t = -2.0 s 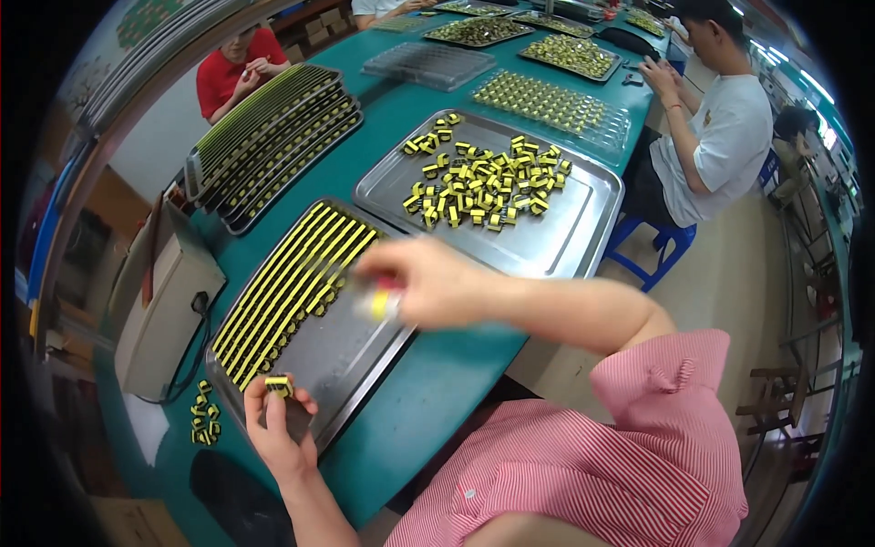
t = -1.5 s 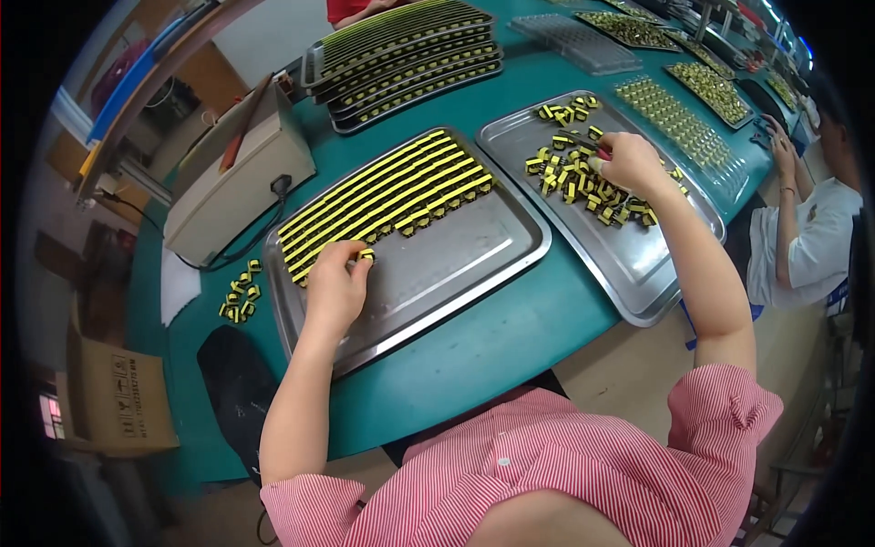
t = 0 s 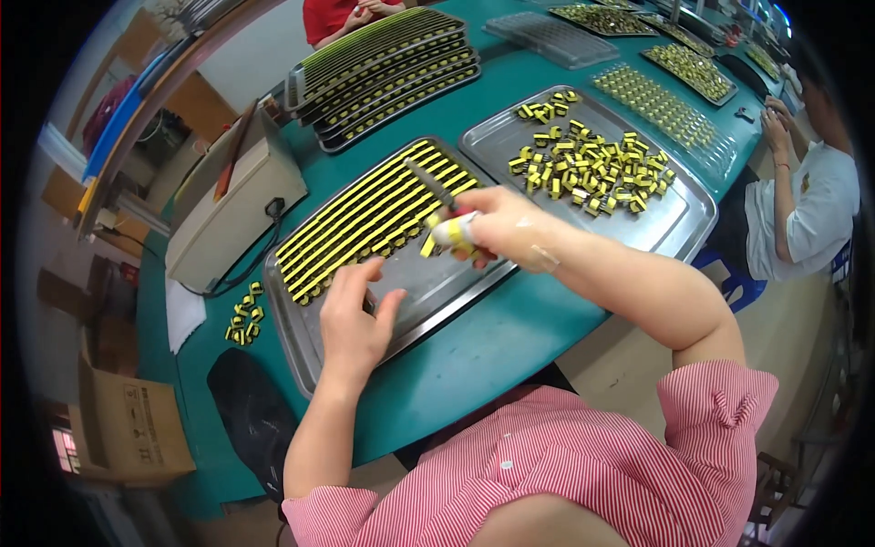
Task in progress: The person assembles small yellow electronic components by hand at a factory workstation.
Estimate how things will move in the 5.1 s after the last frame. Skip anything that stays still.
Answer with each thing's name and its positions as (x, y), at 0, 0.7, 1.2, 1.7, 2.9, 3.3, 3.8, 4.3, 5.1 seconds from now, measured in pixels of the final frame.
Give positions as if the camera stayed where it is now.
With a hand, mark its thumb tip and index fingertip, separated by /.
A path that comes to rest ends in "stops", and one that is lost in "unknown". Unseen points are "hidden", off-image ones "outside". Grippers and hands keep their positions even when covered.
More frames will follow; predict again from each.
red-handled needle-nose pliers: (446, 198) (392, 281) (407, 266) (409, 288) (408, 304) (412, 305) (412, 305) (412, 307) (426, 274)
small flat brown board: (369, 304) (348, 344) stops
yellow and black component: (431, 245) (378, 319) (381, 321) (363, 320) (358, 322) (359, 324) (360, 324) (359, 325) (364, 319)
left hand: (397, 296)/(379, 265) (384, 332)/(369, 306) (386, 337)/(370, 308) (374, 330)/(356, 307) (374, 329)/(349, 315) (376, 329)/(350, 317) (379, 330)/(354, 319) (380, 330)/(352, 319) (375, 327)/(354, 308)
right hand: (433, 233)/(434, 231) (385, 307)/(382, 316) (394, 286)/(393, 299) (404, 311)/(408, 279) (418, 316)/(421, 284) (422, 313)/(423, 284) (424, 311)/(425, 284) (417, 318)/(423, 290) (411, 301)/(427, 282)

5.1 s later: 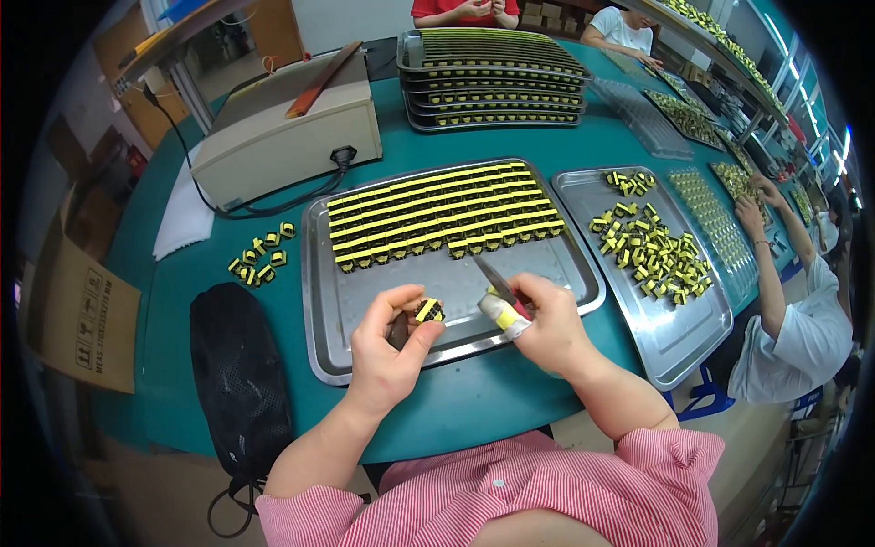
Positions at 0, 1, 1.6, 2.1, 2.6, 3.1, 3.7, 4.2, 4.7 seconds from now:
red-handled needle-nose pliers: (505, 290) (480, 319) (480, 306) (496, 303) (472, 385) (462, 388) (457, 393) (460, 397) (464, 397)
small flat brown board: (399, 331) hidden (405, 345) (421, 342) (422, 354) (427, 356) (435, 357) stops
yellow and black component: (429, 312) hidden (444, 332) (455, 348) (443, 359) stops
right hand: (482, 311)/(499, 298) (488, 331)/(499, 310) (465, 326)/(441, 330) (474, 357)/(457, 327) (477, 367)/(465, 345) (477, 370)/(461, 349) (473, 374)/(458, 350) (476, 372)/(458, 355) (473, 380)/(456, 354)

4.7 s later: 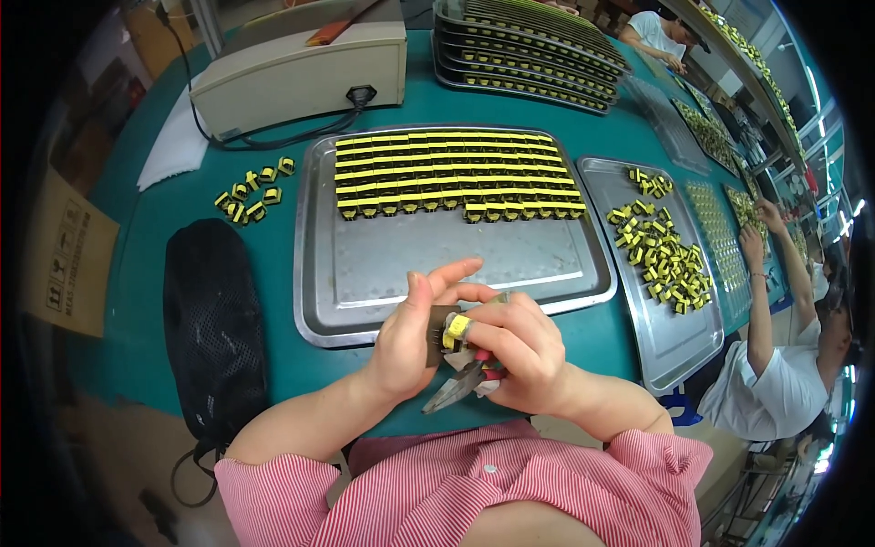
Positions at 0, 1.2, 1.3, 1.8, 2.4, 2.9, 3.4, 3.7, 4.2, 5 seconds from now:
red-handled needle-nose pliers: (468, 377) (516, 269) (512, 269) (591, 226) (616, 209) (599, 208) (571, 227) (642, 211) (626, 214) (448, 249)
small flat brown board: (439, 332) (420, 309) (419, 307) (390, 284) hidden hidden (422, 283) (418, 292) (417, 299) (392, 291)
yellow and black component: (450, 336) (477, 297) (474, 296) (406, 234) (438, 214) (442, 209) (457, 216) stops
left hand: (408, 268)/(478, 265) (463, 316)/(468, 275) (462, 316)/(467, 277) (399, 248)/(400, 222) (429, 222)/(425, 205) (428, 218)/(430, 204) (444, 280)/(446, 258) (435, 289)/(436, 275) (439, 293)/(443, 279) (421, 286)/(423, 259)
right hand: (477, 359)/(468, 329) (492, 295)/(469, 275) (489, 293)/(467, 278) (595, 216)/(560, 221) (583, 218)/(576, 206) (577, 220)/(566, 200) (559, 250)/(564, 242) (644, 231)/(647, 219) (637, 237)/(638, 230) (435, 290)/(429, 261)

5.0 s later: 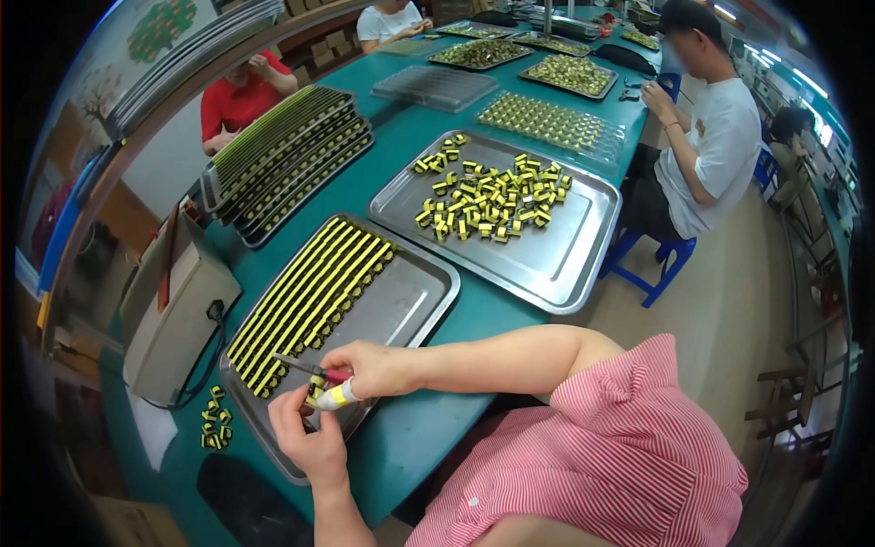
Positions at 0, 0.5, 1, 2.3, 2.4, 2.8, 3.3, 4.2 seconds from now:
red-handled needle-nose pliers: (317, 371) (329, 352) (334, 353) (368, 433) (368, 435) (365, 443) stops
small flat brown board: (309, 423) (320, 421) (316, 417) (323, 430) (322, 429) (327, 428) (330, 430) (338, 425)
yellow and black component: (314, 395) (333, 387) (338, 389) (341, 421) (342, 422) stops
left hand: (325, 405)/(307, 391) (345, 400)/(319, 375) (345, 401)/(329, 383) (264, 422)/(322, 372) (265, 424)/(326, 370) (275, 425)/(329, 367) (284, 428)/(335, 366) (288, 413)/(345, 364)
right hand: (326, 404)/(320, 384) (340, 380)/(334, 384) (343, 379)/(338, 383) (376, 414)/(345, 406) (375, 411)/(345, 407) (376, 417)/(347, 414) (385, 421)/(348, 416) (384, 427)/(350, 417)

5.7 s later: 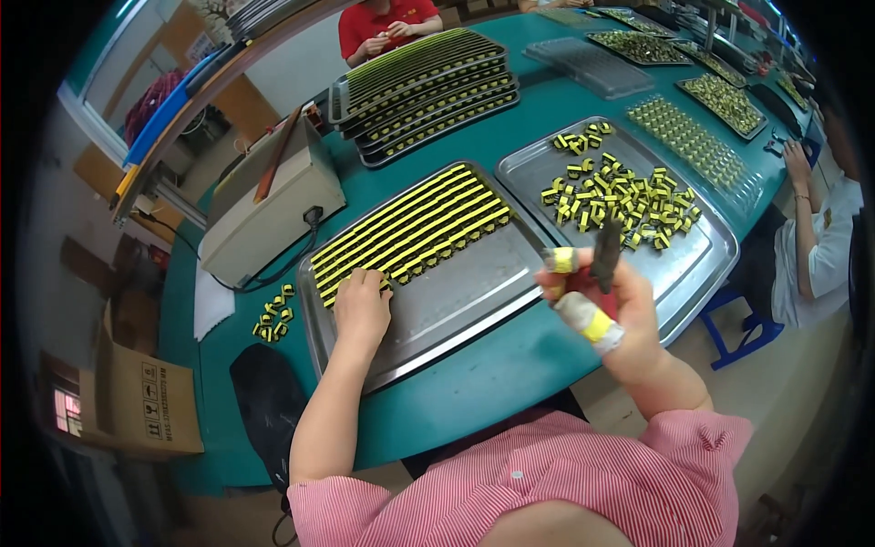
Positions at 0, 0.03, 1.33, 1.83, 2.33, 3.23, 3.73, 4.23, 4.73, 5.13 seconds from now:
red-handled needle-nose pliers: (603, 268) (617, 269) (582, 227) (414, 337) (450, 278) (440, 294) (437, 301) (434, 311) stops
small flat brown board: hidden hidden (394, 350) (403, 367) (382, 343) (391, 347) (374, 342) stops
yellow and black component: hidden hidden hidden hidden (401, 324) (417, 325) (393, 324) (383, 320) stops
left hand: (388, 293)/(378, 279) (388, 291)/(379, 278) (408, 342)/(403, 328) (405, 338)/(417, 324) (405, 335)/(398, 308) (413, 338)/(413, 314) (399, 333)/(388, 315) (398, 329)/(375, 313) stops
right hand: (559, 308)/(555, 257) (577, 305)/(574, 253) (601, 235)/(604, 226) (443, 332)/(428, 312) (431, 311)/(432, 292) (432, 326)/(433, 312) (435, 319)/(443, 294) (441, 325)/(449, 299) (440, 328)/(448, 302) (447, 324)/(453, 300)

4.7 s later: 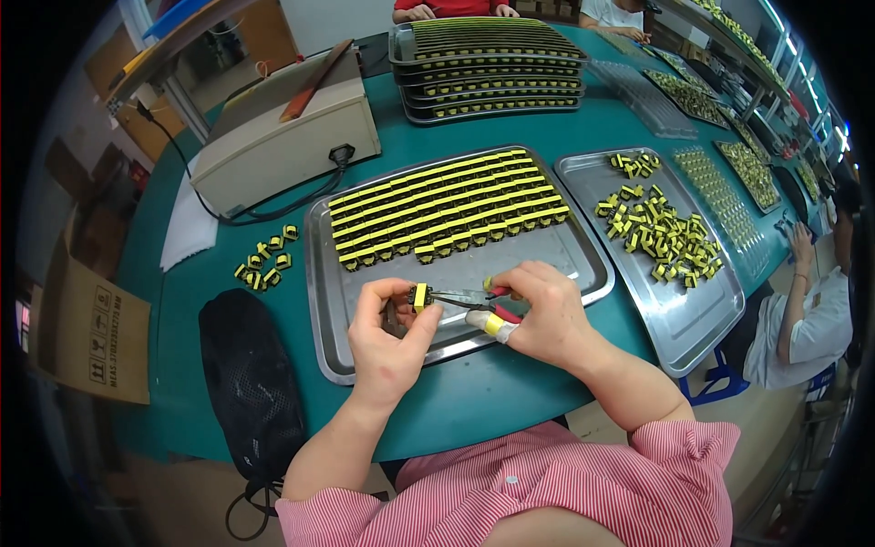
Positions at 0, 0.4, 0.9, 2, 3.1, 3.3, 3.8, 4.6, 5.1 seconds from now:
red-handled needle-nose pliers: (477, 299) (481, 302) (488, 303) (499, 275) (503, 280) (504, 276) (491, 301) stops
small flat brown board: (394, 319) (400, 324) (405, 326) (425, 324) (427, 340) (421, 329) (400, 323) (406, 327) hidden
yellow and black component: (420, 297) (422, 299) (427, 301) (459, 311) (465, 313) (467, 311) (425, 297) (430, 304) hidden
left hand: (433, 311)/(412, 287) (434, 314)/(414, 293) (435, 316)/(415, 297) (461, 327)/(458, 292) (416, 300)/(444, 283) (457, 327)/(459, 293) (439, 313)/(418, 284) (445, 319)/(426, 291) unknown
right hand: (481, 316)/(498, 289) (489, 313)/(504, 289) (496, 314)/(507, 292) (476, 310)/(456, 310) (478, 323)/(465, 308) (484, 312)/(467, 307) (488, 314)/(492, 280) (497, 311)/(510, 289) (501, 306)/(508, 284)

